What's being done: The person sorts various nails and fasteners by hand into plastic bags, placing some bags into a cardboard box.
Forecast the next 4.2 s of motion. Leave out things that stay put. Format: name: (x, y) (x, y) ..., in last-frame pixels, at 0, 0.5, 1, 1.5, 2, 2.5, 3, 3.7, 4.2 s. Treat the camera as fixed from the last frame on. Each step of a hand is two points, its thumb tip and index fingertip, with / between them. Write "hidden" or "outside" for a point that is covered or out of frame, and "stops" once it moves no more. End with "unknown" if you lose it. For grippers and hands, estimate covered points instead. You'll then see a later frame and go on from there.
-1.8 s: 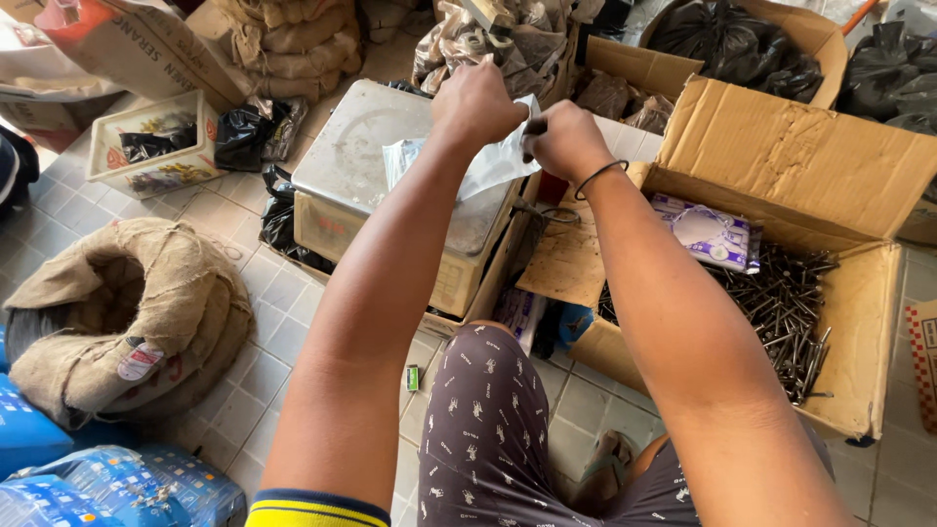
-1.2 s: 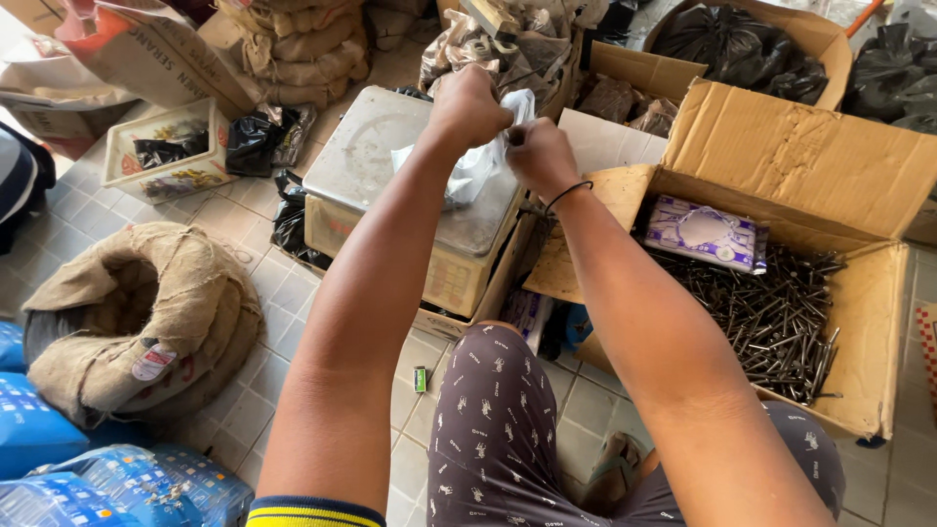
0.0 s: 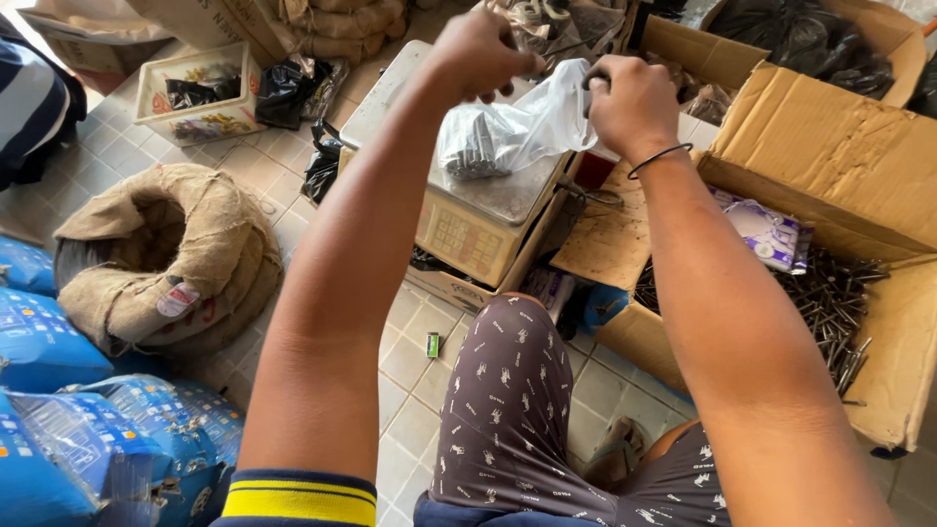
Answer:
left hand: (541, 71)/(516, 68) (506, 56)/(480, 61) (543, 77)/(526, 78) (630, 94)/(602, 97) (565, 67)/(545, 72) (520, 67)/(500, 78) (545, 84)/(535, 85) (555, 79)/(538, 83) (513, 73)/(497, 81)
right hand: (599, 80)/(589, 83) (605, 90)/(600, 91) (746, 143)/(742, 149) (719, 290)/(738, 288) (723, 216)/(716, 212) (607, 107)/(606, 124) (578, 108)/(572, 112) (616, 109)/(611, 117) (593, 112)/(609, 129)

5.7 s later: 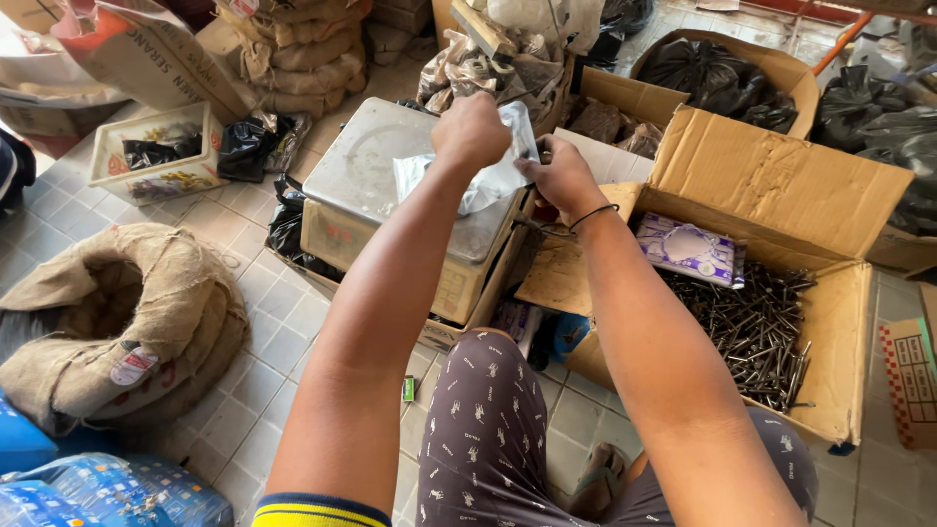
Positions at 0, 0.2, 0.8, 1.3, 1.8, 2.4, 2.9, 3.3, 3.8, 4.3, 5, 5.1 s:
clear plastic bag of nails: (486, 173) (481, 156) (577, 140) (791, 227) (760, 264) (716, 273) (711, 280) (716, 274) (700, 268) (715, 265) (718, 277) (716, 276)
left hand: (484, 134)/(490, 133) (461, 114)/(474, 112) (556, 46)/(550, 49) (769, 117)/(753, 133) (736, 212)/(728, 215) (696, 232)/(696, 234) (687, 242)/(680, 242) (694, 240)/(685, 244) (668, 284)/(652, 268) (699, 277)/(679, 257) (688, 275)/(737, 262) (680, 271)/(708, 265)
right hand: (517, 159)/(527, 158) (516, 142)/(520, 134) (625, 56)/(634, 35) (734, 291)/(733, 249) (739, 283)/(751, 272) (720, 303)/(742, 285) (705, 297)/(723, 312) (726, 275)/(735, 277) (735, 274)/(731, 264) (681, 291)/(710, 274) (711, 275)/(711, 261) (706, 277)/(711, 261)

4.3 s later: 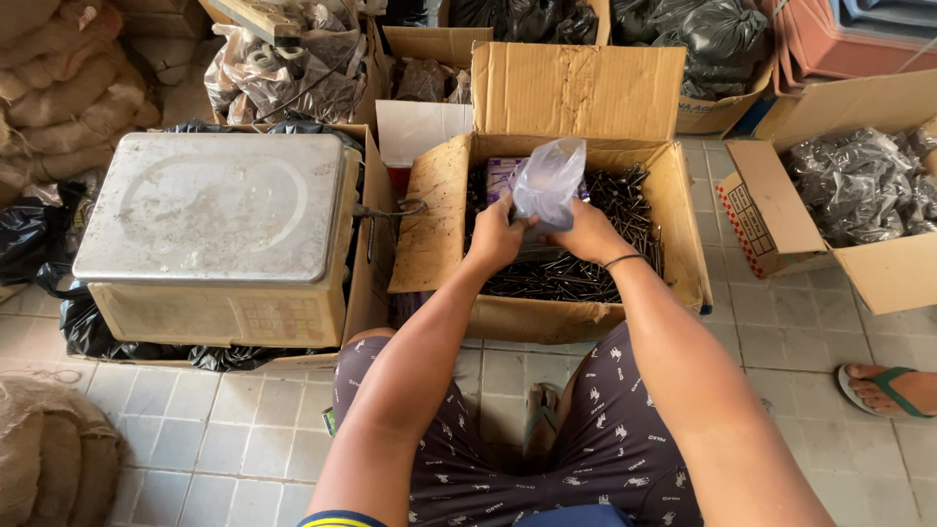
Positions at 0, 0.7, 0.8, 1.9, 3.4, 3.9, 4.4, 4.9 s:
clear plastic bag of nails: (546, 198) (545, 212) (544, 211) (540, 217) (557, 196) (516, 196) (514, 196) (524, 209)
left hand: (540, 213)/(520, 199) (519, 220)/(551, 193) (513, 218)/(534, 204) (518, 196)/(499, 204) (513, 255)/(511, 235) (503, 251)/(493, 242) (517, 234)/(490, 221) (533, 204)/(521, 201)
right hand: (530, 232)/(553, 205) (550, 207)/(548, 192) (545, 211)/(547, 193) (582, 210)/(614, 155) (567, 223)/(579, 211) (551, 219)/(560, 209) (528, 227)/(541, 213) (545, 212)/(544, 210)

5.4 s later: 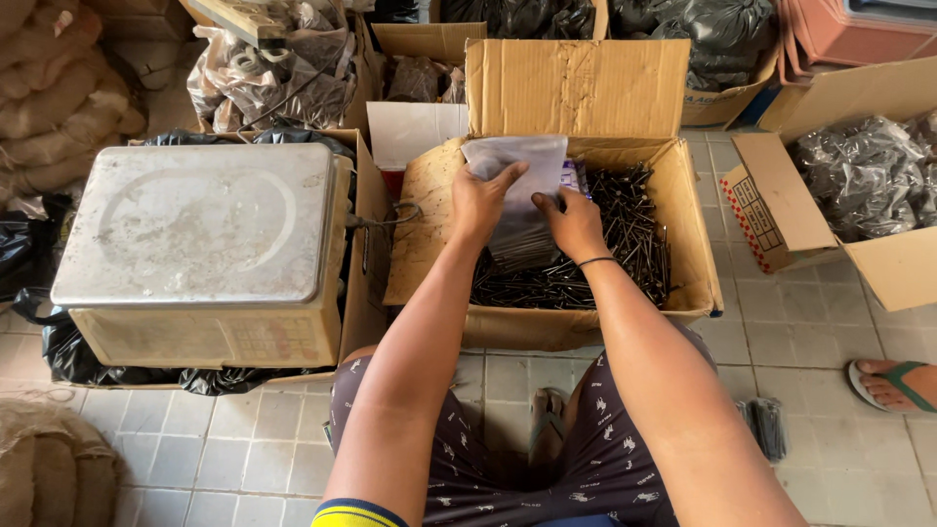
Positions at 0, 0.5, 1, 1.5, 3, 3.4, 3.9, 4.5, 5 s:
clear plastic bag of nails: (520, 202) (515, 196) (507, 195) (495, 199) (496, 209) (512, 201) (536, 186) stops
left hand: (535, 161)/(516, 164) (515, 158)/(501, 166) (503, 155)/(495, 93) (492, 130)/(502, 125) (486, 148)/(491, 142) (515, 137)/(519, 126) (509, 212)/(499, 190) (515, 201)/(503, 193) (519, 195)/(506, 196)
right hand: (536, 189)/(549, 206) (528, 210)/(542, 204) (528, 206)/(536, 196) (527, 217)/(517, 207) (510, 221)/(517, 209) (516, 226)/(527, 218) (537, 216)/(547, 206) (534, 204)/(544, 197) (535, 197)/(546, 194)

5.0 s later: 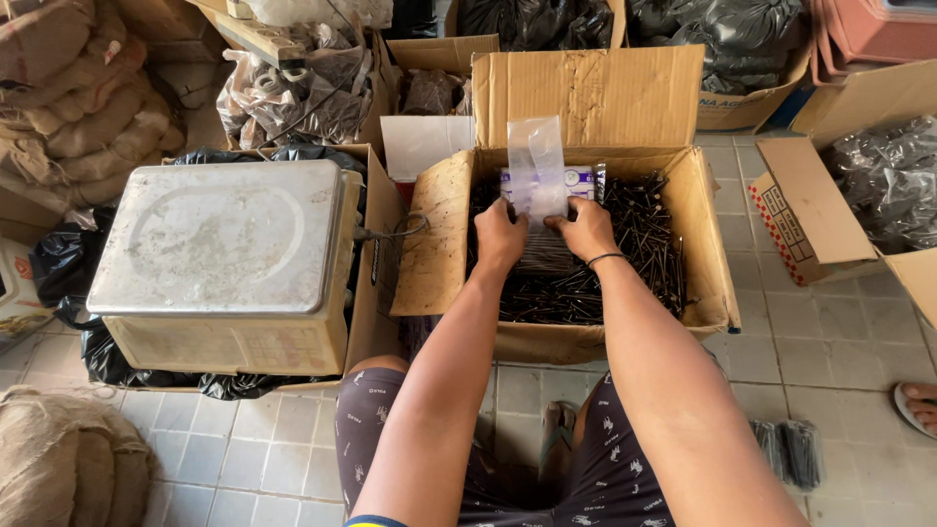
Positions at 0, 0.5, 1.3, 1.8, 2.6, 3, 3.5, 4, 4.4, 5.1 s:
clear plastic bag of nails: (540, 199) (543, 202) (543, 198) (544, 208) (545, 216) (553, 224) (549, 228) stops
left hand: (527, 213)/(514, 214) (539, 228)/(524, 218) (541, 205)/(533, 206) (545, 204)/(538, 201) (553, 181)/(538, 174) (542, 186)/(541, 172) (536, 188)/(547, 179) (538, 180)/(551, 188) (529, 191)/(542, 185) (543, 209)/(546, 191)
right hand: (543, 215)/(555, 211) (544, 215)/(560, 211) (542, 197)/(563, 201) (534, 159)/(555, 186) (538, 159)/(543, 173) (536, 204)/(545, 168) (566, 207)/(559, 203) (543, 206)/(559, 204) (545, 217)/(555, 216) (557, 215)/(565, 193)

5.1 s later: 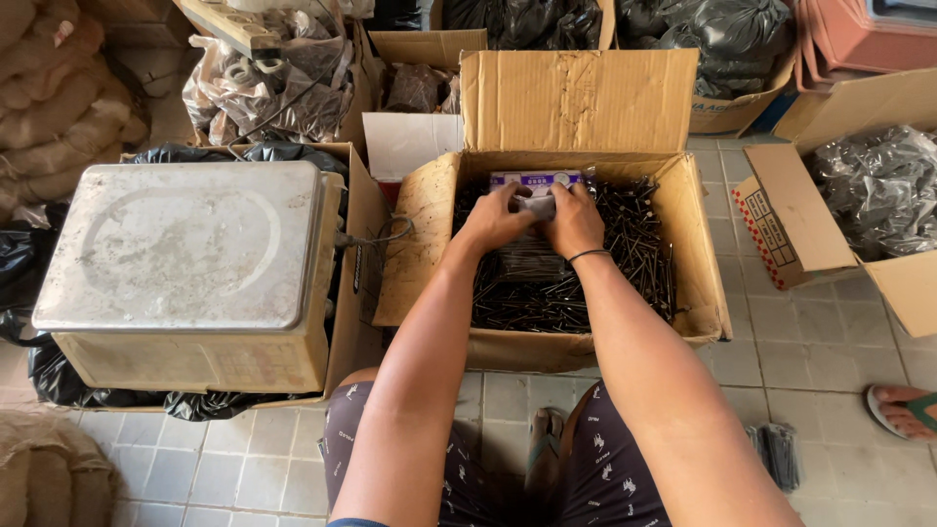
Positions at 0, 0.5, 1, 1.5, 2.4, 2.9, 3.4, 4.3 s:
left hand: (529, 215)/(533, 196) (520, 219)/(523, 194) (522, 232)/(530, 215) (525, 227)/(540, 217) (523, 225)/(540, 215) (520, 223)/(542, 207) (539, 231)/(539, 216) (513, 223)/(528, 220)
right hand: (543, 220)/(551, 197) (541, 219)/(538, 201) (544, 219)/(540, 219) (569, 228)/(547, 213) (550, 202)/(553, 211) (535, 241)/(541, 216) (546, 223)/(544, 215) (559, 219)/(550, 205)

